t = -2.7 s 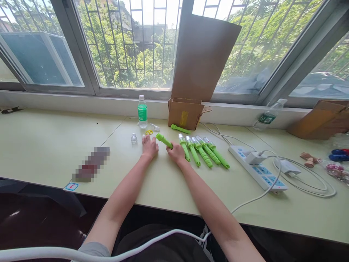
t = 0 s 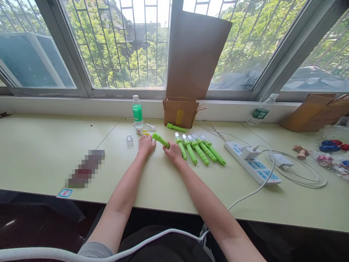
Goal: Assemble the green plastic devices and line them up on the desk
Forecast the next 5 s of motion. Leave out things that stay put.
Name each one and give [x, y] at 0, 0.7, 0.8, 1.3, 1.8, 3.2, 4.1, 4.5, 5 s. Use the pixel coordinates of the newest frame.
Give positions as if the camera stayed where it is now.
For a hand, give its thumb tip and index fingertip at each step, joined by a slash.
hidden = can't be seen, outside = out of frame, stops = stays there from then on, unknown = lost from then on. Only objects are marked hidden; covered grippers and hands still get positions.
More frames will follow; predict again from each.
small yellow plastic ring: [145, 133] [148, 135] [149, 134] [149, 133] [150, 134] [151, 134] [152, 135] stops
left hand: [155, 141]/[152, 138] [156, 142]/[153, 138] [155, 142]/[152, 134] [149, 136]/[150, 131] [151, 136]/[151, 132] [151, 138]/[152, 132] [156, 136]/[154, 133] stops

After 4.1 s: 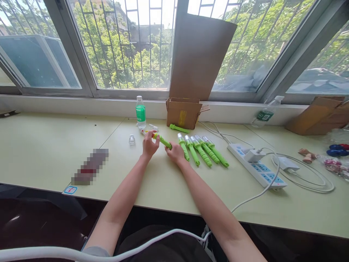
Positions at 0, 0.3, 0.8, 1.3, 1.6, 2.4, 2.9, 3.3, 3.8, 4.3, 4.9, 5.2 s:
green plastic handle: [165, 142] [164, 143] [165, 145] [168, 153] [169, 157] stops
small yellow plastic ring: [155, 135] [154, 136] [155, 137] [159, 141] hidden hidden [160, 148] hidden hidden hidden [162, 144] [162, 143]
left hand: [159, 136]/[157, 133] [156, 137]/[155, 132] [158, 137]/[156, 132] [161, 141]/[160, 135] [164, 143]/[163, 137] [165, 143]/[161, 136] [163, 145]/[162, 139] [163, 145]/[162, 140] [163, 145]/[163, 140] stops
right hand: [166, 147]/[168, 148] [163, 147]/[166, 147] [162, 148]/[165, 145] [163, 147]/[165, 141] [161, 150]/[163, 143] [162, 150]/[163, 143] [161, 152]/[161, 145] [161, 152]/[161, 145] [160, 152]/[161, 145] [161, 152]/[161, 145] [162, 149]/[163, 144] [163, 148]/[163, 143]

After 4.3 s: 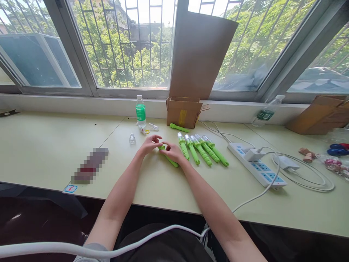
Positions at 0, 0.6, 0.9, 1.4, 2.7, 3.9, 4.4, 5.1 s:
right hand: [161, 151]/[161, 144] [162, 148]/[162, 143] [163, 147]/[163, 142] [163, 146]/[164, 142] [164, 151]/[163, 141] [166, 147]/[164, 140] stops

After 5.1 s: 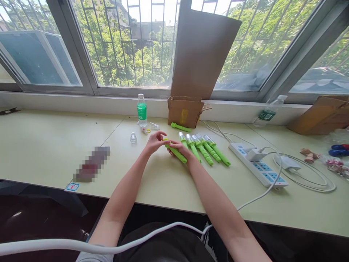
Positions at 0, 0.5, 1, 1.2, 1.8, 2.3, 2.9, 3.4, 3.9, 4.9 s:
right hand: [170, 146]/[164, 141] [169, 146]/[165, 140] [171, 145]/[166, 141] [171, 146]/[166, 141] [172, 144]/[167, 141] [168, 147]/[165, 140] [171, 147]/[169, 144] [172, 146]/[171, 145] [171, 146]/[169, 144] [166, 148]/[165, 141]

